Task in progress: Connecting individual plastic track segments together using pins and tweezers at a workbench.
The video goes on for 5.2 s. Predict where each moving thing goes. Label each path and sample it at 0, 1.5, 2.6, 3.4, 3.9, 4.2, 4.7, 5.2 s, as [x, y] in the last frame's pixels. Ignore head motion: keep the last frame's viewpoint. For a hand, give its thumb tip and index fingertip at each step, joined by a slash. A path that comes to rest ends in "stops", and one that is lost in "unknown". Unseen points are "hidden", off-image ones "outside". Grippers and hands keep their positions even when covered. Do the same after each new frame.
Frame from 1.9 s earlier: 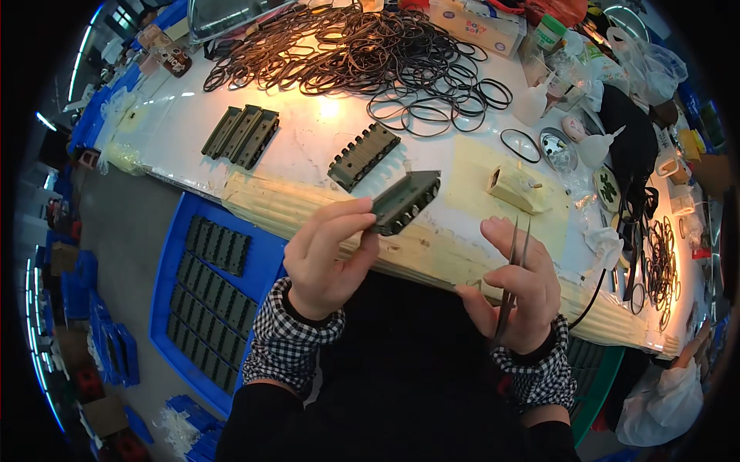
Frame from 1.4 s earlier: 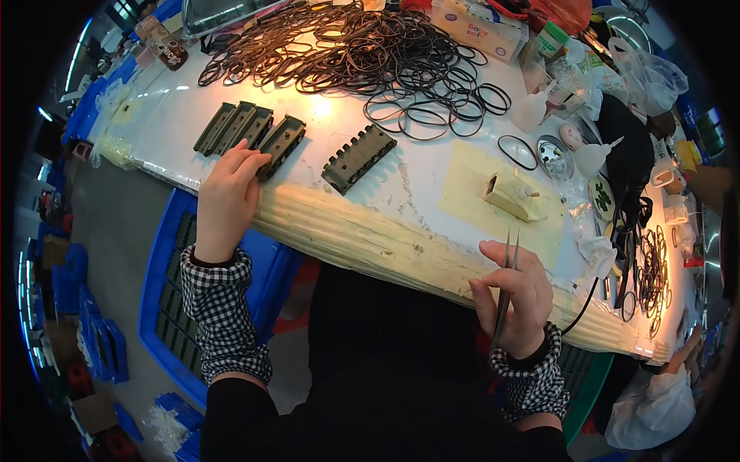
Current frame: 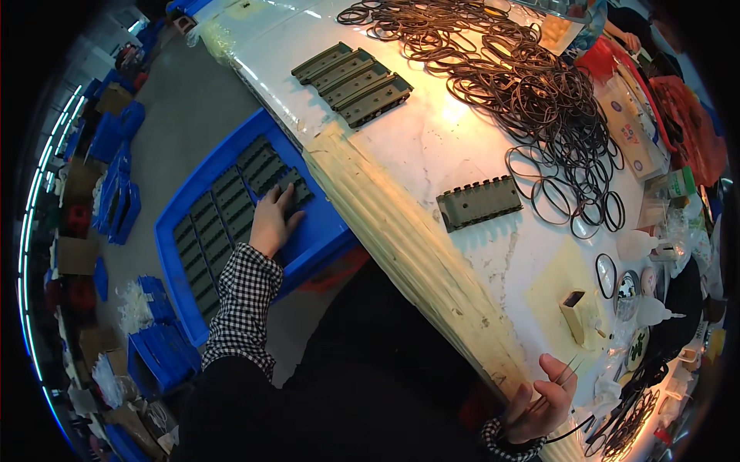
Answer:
metal tweezers: [548, 390] [537, 392] [534, 393] [532, 393] [530, 387] [529, 389] [531, 383] [525, 389]
stack of olive green tank chassis: [289, 189] [299, 202] [286, 177] [275, 163] [269, 160] [250, 159] [439, 234] [499, 305]
left hand: [299, 214]/[289, 185] [298, 220]/[294, 184] [289, 195]/[278, 168] [283, 179]/[269, 149] [277, 173]/[263, 146] [261, 173]/[240, 152] [407, 249]/[487, 203] [511, 282]/[519, 290]
right hand: [522, 382]/[539, 385] [516, 373]/[534, 376] [516, 369]/[535, 371] [515, 367]/[533, 370] [509, 364]/[530, 367] [509, 364]/[529, 370] [512, 360]/[530, 365] [506, 365]/[526, 371]

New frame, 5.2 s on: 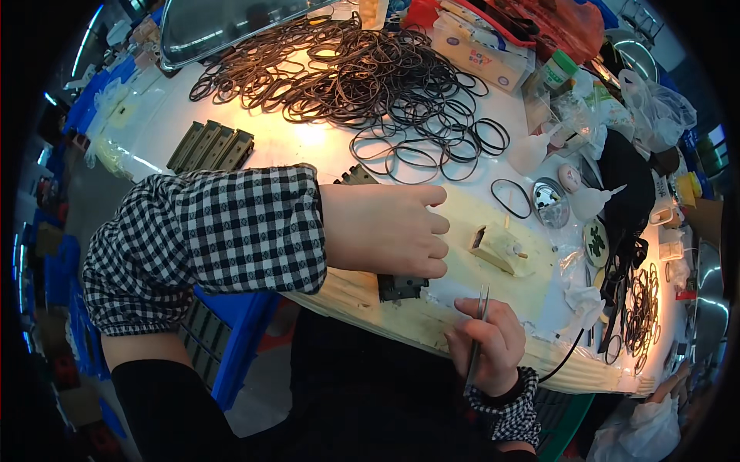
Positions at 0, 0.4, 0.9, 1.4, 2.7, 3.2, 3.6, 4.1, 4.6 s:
metal tweezers: [476, 343] [474, 341] [578, 367] hidden [667, 313] [556, 346] [545, 331] [539, 325] [545, 345]
stack of olive green tank chassis: [402, 281] [397, 219] stops
olive green tank chassis: hidden hidden [400, 203] [352, 203] [312, 284] [447, 342] [404, 323] [411, 334] [426, 336]
black rubber track loop: hidden hidden hidden hidden hidden [515, 328] [481, 316] [462, 316] [475, 345]
left hand: [405, 255]/[416, 258] [387, 205]/[447, 207] [408, 217]/[422, 159] [351, 233]/[341, 145] [314, 311]/[321, 239] [444, 378]/[479, 315] [392, 343]/[446, 281] [398, 355]/[457, 292] [420, 356]/[459, 300]
right hand: [446, 329]/[466, 327] [446, 329]/[462, 324] [551, 415]/[570, 353] [661, 311]/[663, 314] [670, 301]/[674, 298] [535, 315]/[536, 306] [505, 319]/[502, 309] [504, 309]/[494, 294] [495, 348]/[485, 334]

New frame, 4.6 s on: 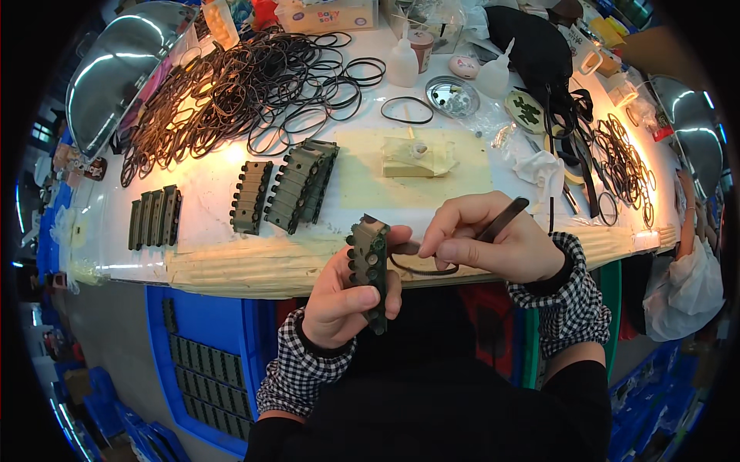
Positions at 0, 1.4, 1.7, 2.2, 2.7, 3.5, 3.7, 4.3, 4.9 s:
metal tweezers: [497, 225] [470, 263] [456, 249] [444, 235] [421, 262] [439, 294] [461, 250] [443, 287] [450, 277]
black rubber track loop: [422, 259] [391, 269] [392, 270] [393, 267] [384, 261] [375, 258] [380, 257] [378, 260] [371, 260]
left hand: [366, 292]/[393, 225] [372, 269]/[385, 240] [366, 270]/[380, 242] [364, 264]/[378, 240] [359, 257]/[375, 239] [351, 257]/[366, 236] [355, 260]/[374, 239] [353, 258]/[370, 241] [343, 257]/[366, 240]
right hand: [440, 251]/[423, 242] [398, 247]/[394, 233] [400, 244]/[403, 238] [393, 242]/[397, 241] [392, 246]/[397, 242] [393, 251]/[383, 236] [398, 253]/[387, 236] [393, 256]/[383, 240] [392, 260]/[380, 239]

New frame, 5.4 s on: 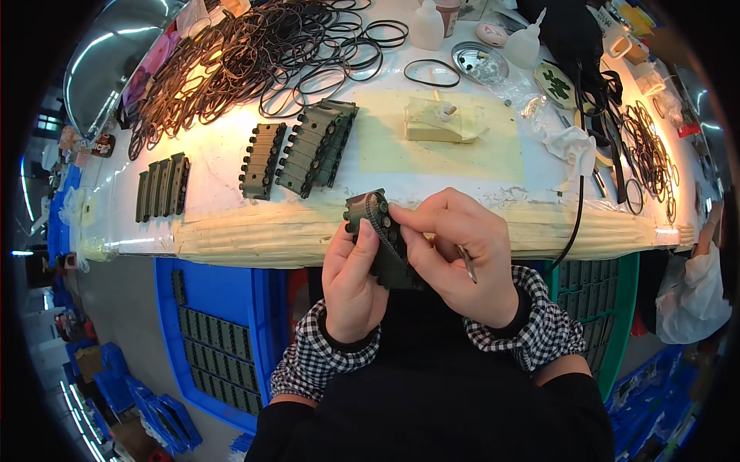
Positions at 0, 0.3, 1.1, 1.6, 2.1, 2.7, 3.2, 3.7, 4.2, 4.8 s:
metal tweezers: [466, 261] [459, 277] [474, 252] [467, 252] [453, 274] [429, 308] [405, 333] [443, 287] [459, 256] [426, 291]
olive green tank chassis: [380, 236] [378, 235] [373, 238] [374, 226] [362, 229] [351, 238] [351, 248] [335, 246] [353, 228] [344, 230]
black rubber track loop: [387, 232] [388, 231] [395, 221] [399, 216] [384, 222] [373, 239] [345, 251] [359, 248] [379, 220] [365, 229]
left hand: [357, 225]/[384, 210] [358, 228]/[384, 210] [397, 237]/[396, 203] [395, 231]/[400, 196] [366, 225]/[385, 202] [360, 232]/[375, 218] [299, 211]/[334, 209] [337, 244]/[351, 215] [373, 229]/[370, 197] [350, 230]/[366, 210]
right hand: [413, 235]/[397, 214] [410, 240]/[396, 215] [403, 238]/[416, 233] [408, 240]/[424, 244] [395, 250]/[409, 246] [381, 266]/[394, 265] [361, 293]/[374, 283] [370, 282]/[381, 268] [392, 244]/[404, 244] [372, 257]/[389, 255]

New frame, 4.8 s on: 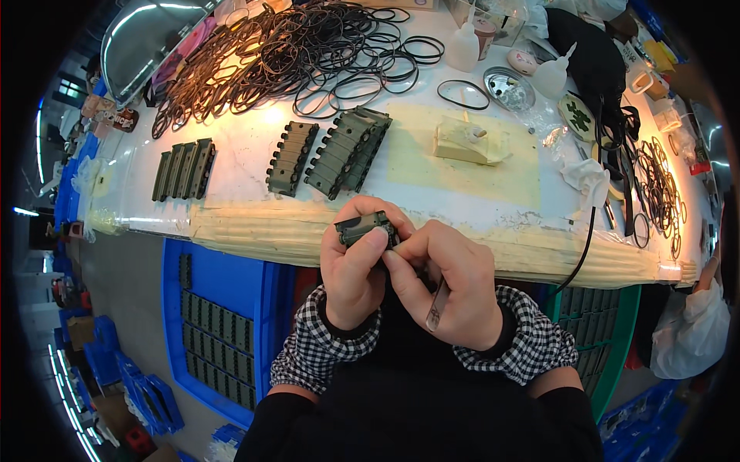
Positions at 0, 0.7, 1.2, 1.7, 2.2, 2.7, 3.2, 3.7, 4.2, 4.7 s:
metal tweezers: [439, 300] [436, 306] [429, 311] [451, 311] [444, 317] [451, 309] [440, 318] [449, 324] [468, 305] [480, 265]
olive green tank chassis: [369, 234] [365, 234] [365, 240] [361, 229] [359, 230] [357, 229] [354, 236] [359, 238] [355, 236] [373, 253]
black rubber track loop: [388, 236] [384, 236] [369, 246] [369, 237] [369, 236] [364, 235] [357, 238] [363, 237] [370, 236] [399, 244]
left hand: [375, 235]/[391, 218] [370, 233]/[387, 222] [332, 215]/[355, 210] [323, 197]/[349, 198] [313, 187]/[340, 187] [315, 188]/[339, 189] [308, 196]/[327, 195] [311, 197]/[337, 196] [346, 222]/[364, 213] [399, 255]/[392, 233]
right hand: [392, 263]/[409, 263] [389, 266]/[405, 263] [392, 283]/[404, 271] [415, 274]/[408, 264] [423, 276]/[415, 266] [403, 272]/[411, 265] [394, 282]/[401, 256] [397, 288]/[409, 255] [410, 267]/[418, 249] [409, 255]/[414, 250]

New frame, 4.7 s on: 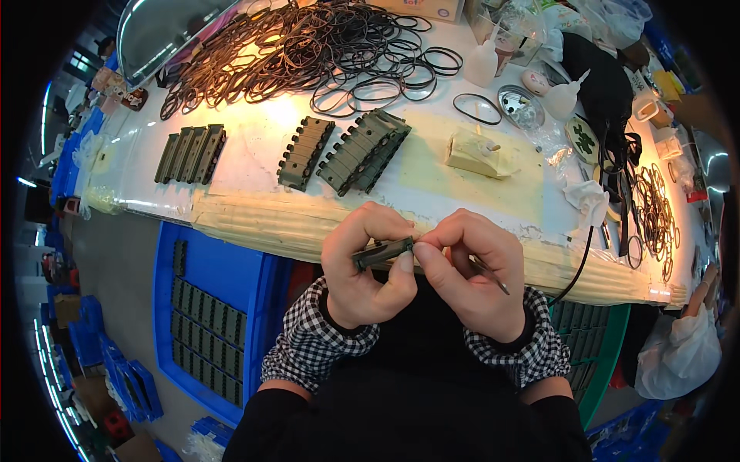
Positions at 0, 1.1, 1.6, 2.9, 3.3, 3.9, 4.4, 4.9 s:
metal tweezers: [486, 271] [536, 189] [530, 214] [538, 223] [543, 217] [549, 208] [522, 172] [553, 257]
olive green tank chassis: [383, 253] [426, 237] [427, 240] [428, 243] [429, 242] [428, 241] [405, 214] [427, 224]
black rubber track loop: [409, 246] [428, 238] [429, 241] [430, 243] [431, 243] [430, 242] [431, 209] [451, 221]
thin needle applicator: [494, 147] [496, 146] [456, 191] [466, 192] [468, 188] [472, 182] [497, 145] [480, 213]
left hand: [407, 256]/[404, 235] [406, 194]/[425, 199] [403, 195]/[436, 197] [400, 195]/[441, 196] [402, 196]/[447, 190] [402, 196]/[438, 197] [428, 216]/[414, 190] [443, 231]/[426, 197]
right hand: [419, 257]/[424, 252] [509, 151]/[514, 141] [492, 173]/[479, 172] [494, 170]/[487, 166] unknown

